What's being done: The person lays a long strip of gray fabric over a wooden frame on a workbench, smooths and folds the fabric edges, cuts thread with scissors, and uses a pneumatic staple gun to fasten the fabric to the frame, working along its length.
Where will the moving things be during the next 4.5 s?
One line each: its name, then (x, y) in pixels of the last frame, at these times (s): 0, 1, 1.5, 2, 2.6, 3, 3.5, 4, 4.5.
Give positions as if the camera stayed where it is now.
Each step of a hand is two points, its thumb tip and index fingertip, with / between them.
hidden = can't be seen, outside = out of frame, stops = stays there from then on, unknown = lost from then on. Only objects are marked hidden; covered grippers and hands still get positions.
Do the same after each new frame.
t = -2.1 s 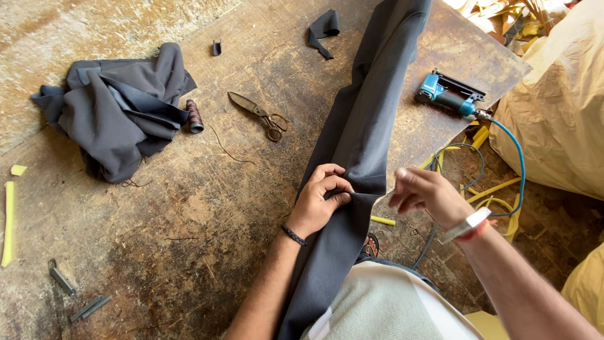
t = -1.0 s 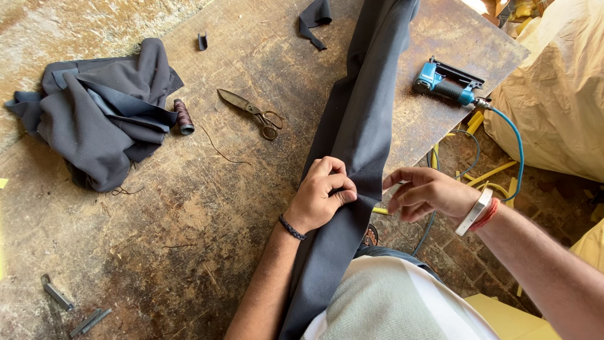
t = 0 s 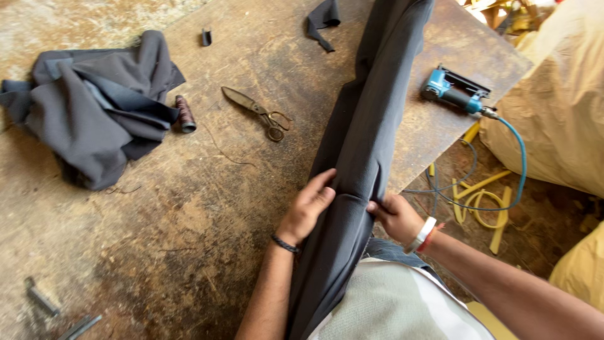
long wooden panel covered in gray fabric: (357, 161) (332, 151) (322, 166) (323, 156) (325, 149) (329, 145) (335, 152) (366, 140) (382, 145)
blue pneumatic staple gun: (455, 92) (457, 85) (405, 152) (368, 205) (356, 205) (367, 183) (403, 123) (440, 122) (440, 122)
left hand: (331, 189)/(333, 171) (309, 204)/(284, 177) (311, 198)/(283, 178) (289, 201)/(278, 178) (286, 197)/(274, 172) (315, 201)/(278, 184) (321, 204)/(289, 186) (352, 232)/(332, 210) (372, 267)/(354, 231)
right hand: (366, 207)/(365, 213) (418, 118)/(438, 95) (390, 176)/(390, 170) (353, 224)/(348, 212) (349, 220)/(347, 210) (359, 198)/(352, 184) (384, 142)/(374, 114) (420, 70)/(404, 72) (432, 81)/(414, 79)

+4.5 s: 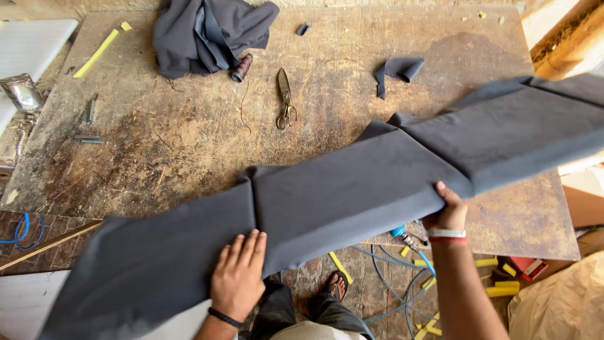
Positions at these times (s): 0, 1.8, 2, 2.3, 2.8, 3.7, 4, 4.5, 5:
long wooden panel covered in gray fabric: (344, 194) hidden outside outside (318, 128) (323, 157) (324, 155) (320, 151) (321, 148)

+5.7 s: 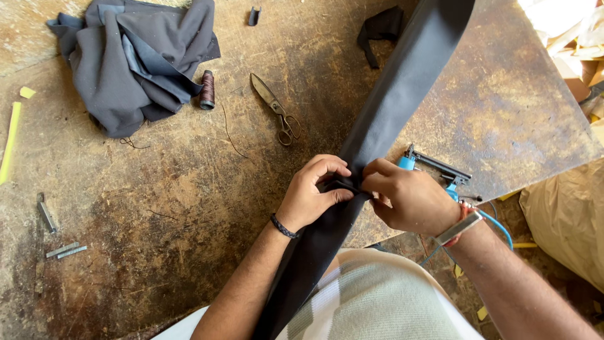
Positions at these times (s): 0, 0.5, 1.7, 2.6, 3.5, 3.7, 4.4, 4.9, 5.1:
long wooden panel covered in gray fabric: (361, 165) (363, 169) (363, 156) (369, 154) (364, 164) (366, 164) (347, 171) (320, 155) (321, 165)
left hand: (352, 194)/(347, 174) (352, 196)/(348, 178) (350, 187)/(348, 176) (363, 185)/(362, 184) (391, 126)/(383, 69) (389, 127)/(381, 70) (360, 142)/(352, 111) (301, 174)/(284, 151) (306, 176)/(286, 158)
right hand: (373, 202)/(362, 191) (378, 194)/(384, 193) (370, 166)/(381, 183) (404, 169)/(404, 181) (364, 187)/(373, 203) (365, 189)/(373, 209) (347, 195)/(344, 204) (304, 179)/(295, 188) (325, 186)/(325, 185)

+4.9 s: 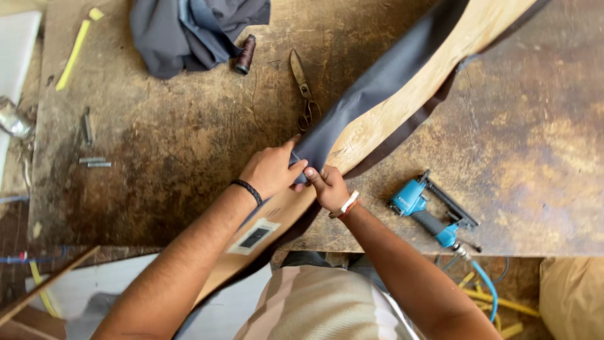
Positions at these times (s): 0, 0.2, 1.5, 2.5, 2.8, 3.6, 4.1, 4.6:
long wooden panel covered in gray fabric: (330, 151) (327, 161) (323, 159) (363, 163) (337, 166) (362, 195) (400, 196) (409, 195)
blue pneumatic staple gun: (430, 210) (430, 210) (337, 193) (441, 186) (450, 193) (497, 205) stops
left hand: (304, 164)/(297, 136) (308, 167)/(296, 143) (289, 159)/(287, 153) (333, 197)/(333, 166) (302, 201)/(292, 172) (319, 221)/(351, 161) (371, 228)/(403, 165) (390, 233)/(412, 164)
right hand: (306, 169)/(297, 175) (328, 182)/(329, 181) (333, 207)/(341, 205) (428, 196)/(440, 177) (425, 182)/(437, 163) (440, 190)/(444, 150) (426, 177)/(432, 167) (515, 209)/(503, 210)

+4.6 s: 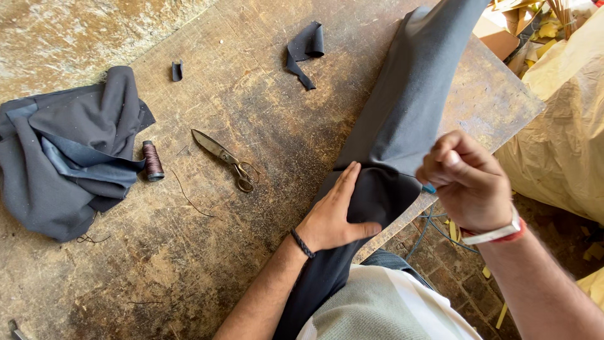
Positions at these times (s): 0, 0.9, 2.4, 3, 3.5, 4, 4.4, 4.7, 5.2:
long wooden panel covered in gray fabric: (370, 189) (373, 181) (382, 161) (381, 152) (384, 152) (381, 152) (383, 159) (385, 166) (357, 156)
left hand: (379, 231)/(354, 163) (361, 170)/(362, 152) (382, 170)/(384, 164) (383, 177)/(381, 174) (375, 170)/(380, 147) (380, 173)/(375, 177) (357, 214)/(352, 148) (357, 211)/(384, 173) (356, 163)/(325, 127)
right hand: (449, 153)/(443, 160) (396, 181)/(394, 172) (424, 184)/(429, 190) (394, 155)/(395, 174) (389, 185)/(391, 183) (387, 164)/(389, 182) (383, 176)/(384, 176) (401, 194)/(403, 201) (347, 172)/(341, 172)

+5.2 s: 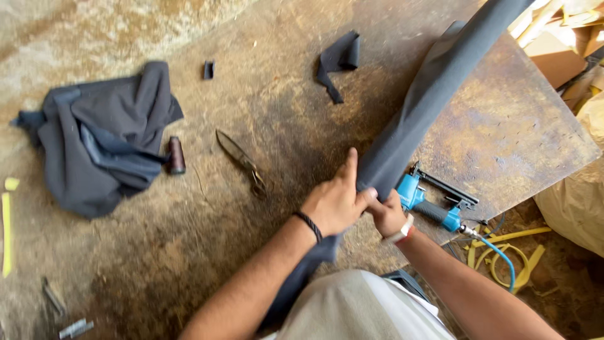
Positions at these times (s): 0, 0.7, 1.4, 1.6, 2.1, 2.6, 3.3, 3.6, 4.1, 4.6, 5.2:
long wooden panel covered in gray fabric: (376, 179) (396, 205) (399, 203) (396, 200) (401, 204) (397, 202) (407, 208) (410, 214) (395, 214) (391, 205) (392, 212)
left hand: (372, 192)/(346, 147) (371, 218)/(379, 175) (385, 216)/(385, 207) (386, 218)/(390, 203) (392, 204)/(387, 203) (392, 206)/(386, 205) (401, 220)/(394, 220) (404, 219)/(397, 224) (432, 187)/(435, 122) (442, 165)/(442, 103) (391, 185)/(385, 183)
right hand: (364, 192)/(357, 190) (392, 222)/(397, 203) (411, 213)/(422, 226) (416, 214)/(434, 228) (447, 240)/(441, 254) (403, 221)/(399, 220) (429, 250)/(438, 263) (455, 250)/(456, 267) (395, 218)/(386, 221) (402, 227)/(393, 241) (397, 232)/(387, 235)

